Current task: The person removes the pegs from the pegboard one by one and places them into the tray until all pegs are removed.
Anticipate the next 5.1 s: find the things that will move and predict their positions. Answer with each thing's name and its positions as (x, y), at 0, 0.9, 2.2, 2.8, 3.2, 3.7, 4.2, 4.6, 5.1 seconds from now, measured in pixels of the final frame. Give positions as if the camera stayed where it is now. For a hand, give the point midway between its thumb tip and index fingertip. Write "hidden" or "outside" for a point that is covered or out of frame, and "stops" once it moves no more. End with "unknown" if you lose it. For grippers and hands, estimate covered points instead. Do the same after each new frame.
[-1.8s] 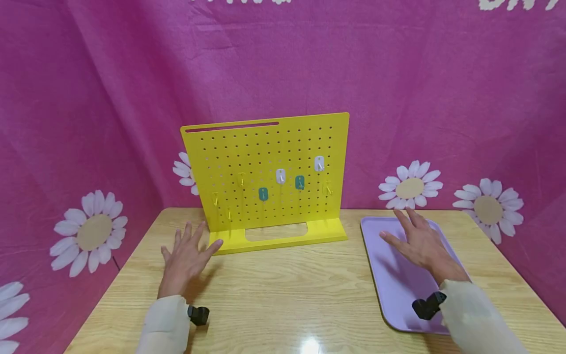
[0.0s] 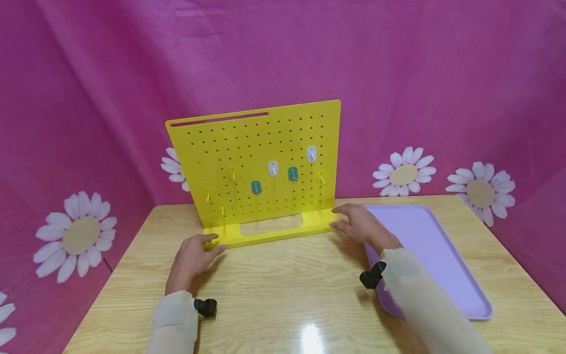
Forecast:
yellow pegboard: (262, 172) (262, 172) (262, 174) (263, 173) (263, 175) (267, 178) (271, 181) (274, 184) (276, 187)
left hand: (227, 238) (230, 244) (230, 245) (230, 245) (230, 247) (229, 248) (230, 251) (232, 253) (233, 259)
right hand: (334, 216) (325, 225) (322, 229) (323, 229) (324, 232) (326, 238) (329, 244) (333, 249) (336, 255)

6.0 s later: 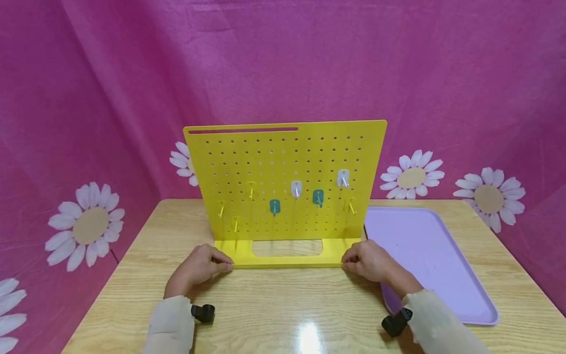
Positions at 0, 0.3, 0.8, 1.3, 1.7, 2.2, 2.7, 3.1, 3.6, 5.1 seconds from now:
yellow peg: (351, 206) (351, 206) (351, 206) (351, 206) (351, 206) (351, 206) (350, 205) (351, 204) (358, 200) (377, 212)
left hand: (239, 261) (235, 254) (226, 234) (219, 220) (215, 214) stops
right hand: (344, 261) (342, 257) (351, 244) (359, 233) (365, 224) (362, 216) (354, 213) (355, 212) (363, 210) (381, 217)

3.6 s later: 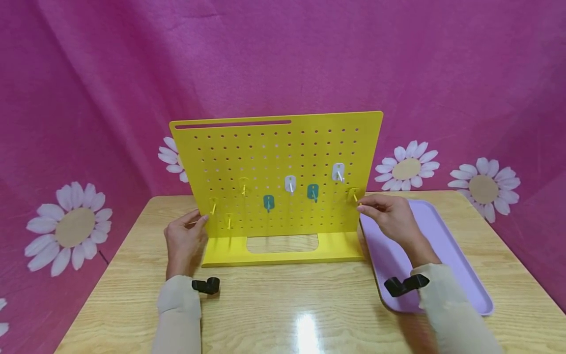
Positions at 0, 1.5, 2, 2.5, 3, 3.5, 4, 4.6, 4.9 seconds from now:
yellow peg: (354, 195) (374, 207) (371, 214) stops
right hand: (359, 205) (377, 210) (377, 209) (380, 200) (377, 193) (366, 186) (350, 181) (342, 181) (343, 181)

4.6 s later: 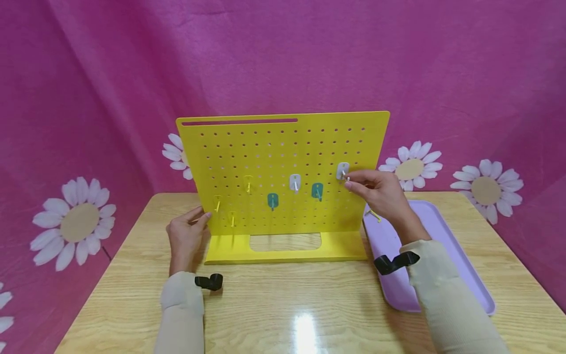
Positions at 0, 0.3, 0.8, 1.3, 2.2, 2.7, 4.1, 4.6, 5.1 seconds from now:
white peg: (343, 171) (344, 171) (351, 169) (379, 178) (391, 195) (386, 203) (382, 213) stops
right hand: (346, 181) (348, 180) (354, 181) (381, 188) (391, 200) (386, 208) (376, 202) (357, 201) (338, 200)

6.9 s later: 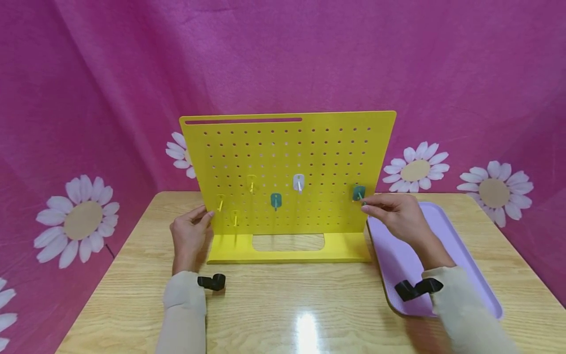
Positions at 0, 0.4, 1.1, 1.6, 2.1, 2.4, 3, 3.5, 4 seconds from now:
green peg: (359, 193) (389, 198) (400, 204) (400, 206) (395, 212) stops
right hand: (363, 204) (391, 208) (400, 210) (398, 211) (398, 208) (396, 205) (383, 202) (360, 199) (330, 196)

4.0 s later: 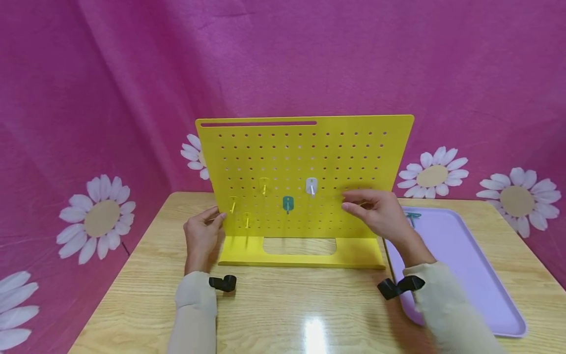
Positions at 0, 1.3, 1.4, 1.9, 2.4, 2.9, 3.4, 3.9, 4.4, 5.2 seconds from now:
white peg: (311, 186) (313, 184) (315, 185) (358, 190) (396, 194) (408, 205) (402, 219) (392, 225) stops
right hand: (342, 200) (315, 196) (319, 197) (359, 202) (396, 205) (407, 212) (402, 222) (396, 225) (402, 214) (375, 208)

